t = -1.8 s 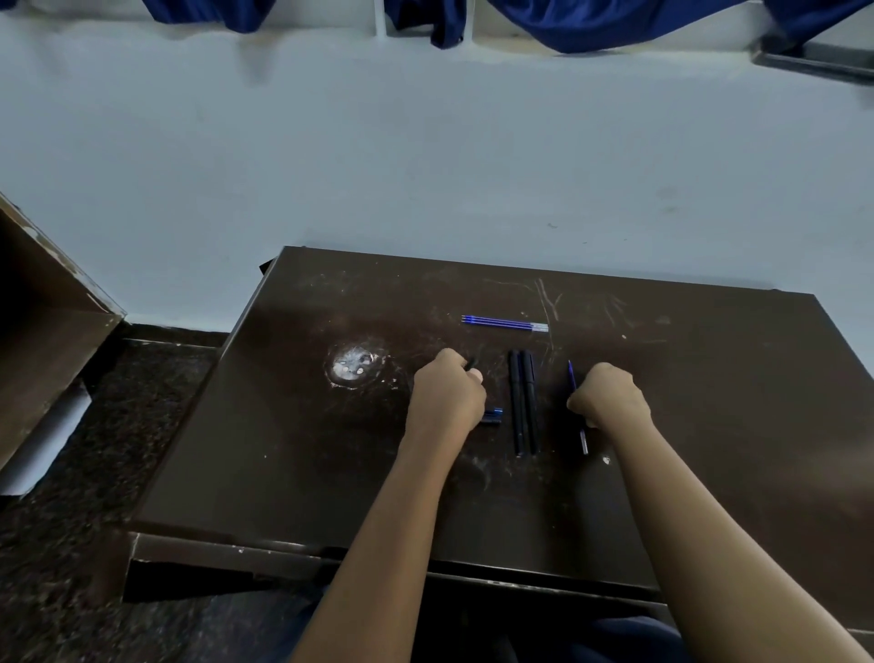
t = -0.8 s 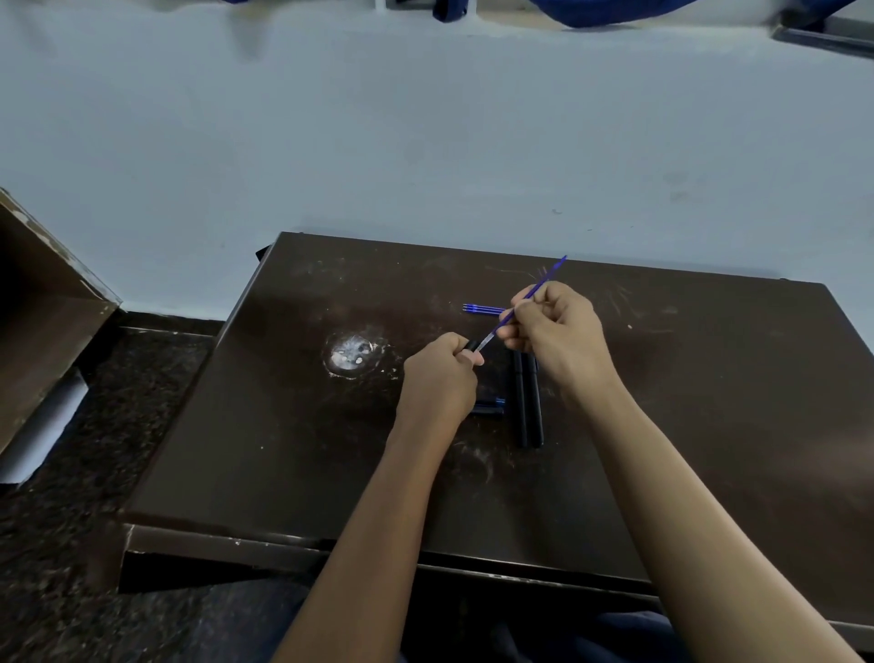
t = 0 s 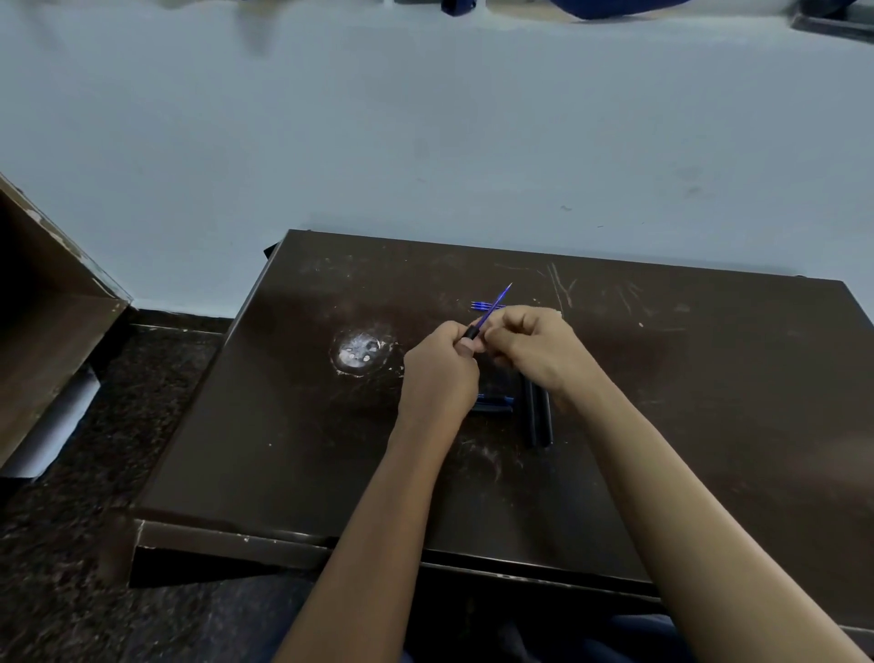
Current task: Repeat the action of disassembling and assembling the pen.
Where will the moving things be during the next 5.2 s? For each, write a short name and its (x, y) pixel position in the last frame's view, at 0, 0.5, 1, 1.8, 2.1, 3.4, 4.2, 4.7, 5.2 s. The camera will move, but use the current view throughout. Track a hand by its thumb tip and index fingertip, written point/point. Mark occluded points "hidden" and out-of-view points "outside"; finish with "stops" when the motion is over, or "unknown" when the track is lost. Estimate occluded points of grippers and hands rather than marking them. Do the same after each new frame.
blue-tipped pen grip section: (494, 399) (517, 344) (543, 284) (524, 286) (509, 298) (498, 307) stops
left hand: (458, 334)/(482, 342) (455, 328)/(472, 328) (459, 332)/(480, 333) (469, 332)/(486, 336) (469, 323)/(489, 342) (480, 326)/(483, 340) (489, 327)/(479, 342) (466, 314)/(487, 348) (471, 325)/(489, 349)
right hand: (488, 332)/(473, 339) (488, 402)/(482, 378) (540, 279)/(537, 281) (518, 285)/(515, 279) (506, 295)/(502, 289) (494, 304)/(489, 301) (491, 307)/(485, 304) stops

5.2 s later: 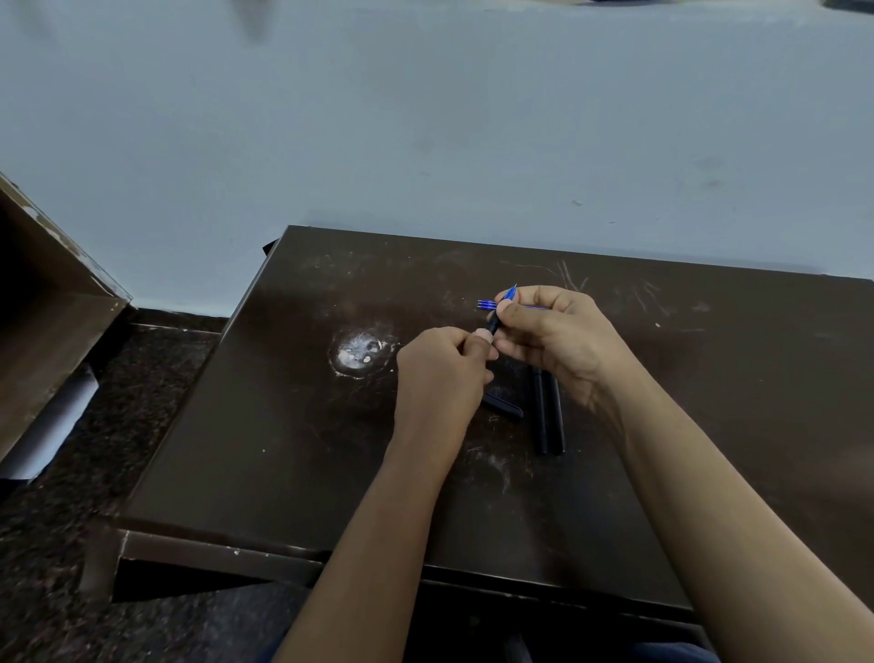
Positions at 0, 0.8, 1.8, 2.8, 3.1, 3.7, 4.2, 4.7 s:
black pen barrel: (486, 336) (474, 336) (461, 348) (464, 357) (490, 363) (506, 382) (520, 381) (512, 379)
blue-tipped pen grip section: (503, 306) (494, 311) (484, 328) hidden hidden hidden hidden hidden
dark pen cap: (503, 406) (503, 406) (532, 315) (495, 351) (517, 355) (511, 355) (522, 357) (513, 355)
dark capped pen: (554, 401) (554, 401) (554, 401) (554, 401) (554, 401) (558, 396) (551, 393) (537, 392)
left hand: (478, 324)/(497, 350) (463, 335)/(482, 353) (449, 352)/(474, 361) (466, 347)/(474, 351) (495, 357)/(496, 362) (517, 378)/(503, 382) (531, 380)/(514, 371) (521, 379)/(503, 367)
right hand: (495, 308)/(490, 307) (491, 305)/(483, 327) (534, 321)/(525, 309) (504, 342)/(489, 352) (511, 338)/(495, 330) (552, 390)/(564, 354) (541, 396)/(556, 352) (530, 388)/(541, 357)

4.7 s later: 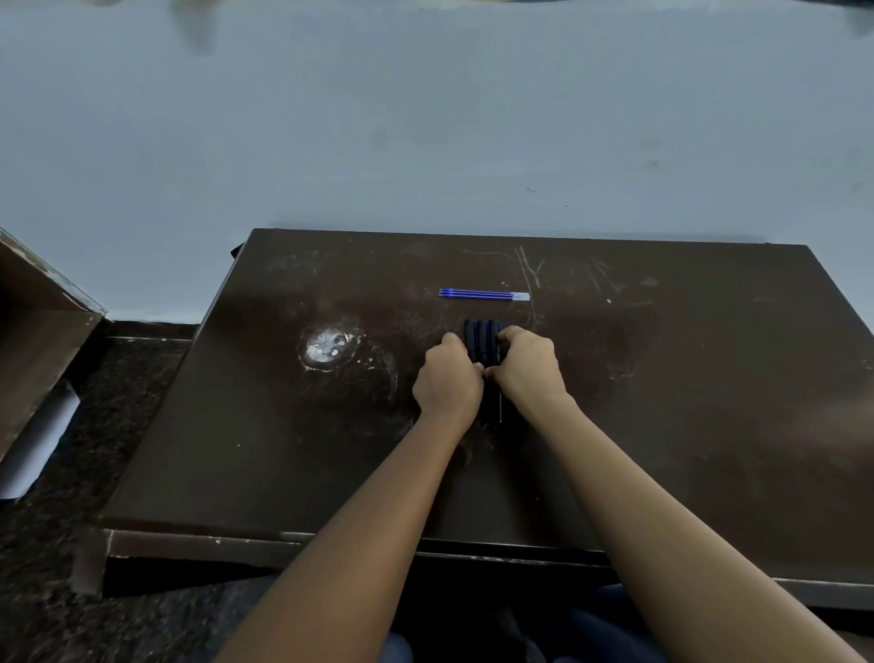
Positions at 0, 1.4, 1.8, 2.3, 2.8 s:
black pen barrel: (472, 361) (450, 369) (454, 370) (446, 375) (446, 375)
dark pen cap: (470, 338) (446, 332) (454, 332) (446, 341) (446, 341)
dark capped pen: (483, 370) (459, 373) stops
dark capped pen: (494, 370) (470, 375) stops
bunch of blue refills: (485, 294) (483, 294) (493, 303) (547, 349) (556, 367)
left hand: (478, 359)/(462, 350) (455, 345)/(440, 334) (457, 336)/(441, 326) (555, 401)/(529, 363) (576, 427)/(557, 376)
right hand: (488, 368)/(499, 339) (493, 297)/(488, 280) (505, 300)/(500, 295) (554, 352)/(564, 345) (572, 362)/(571, 362)

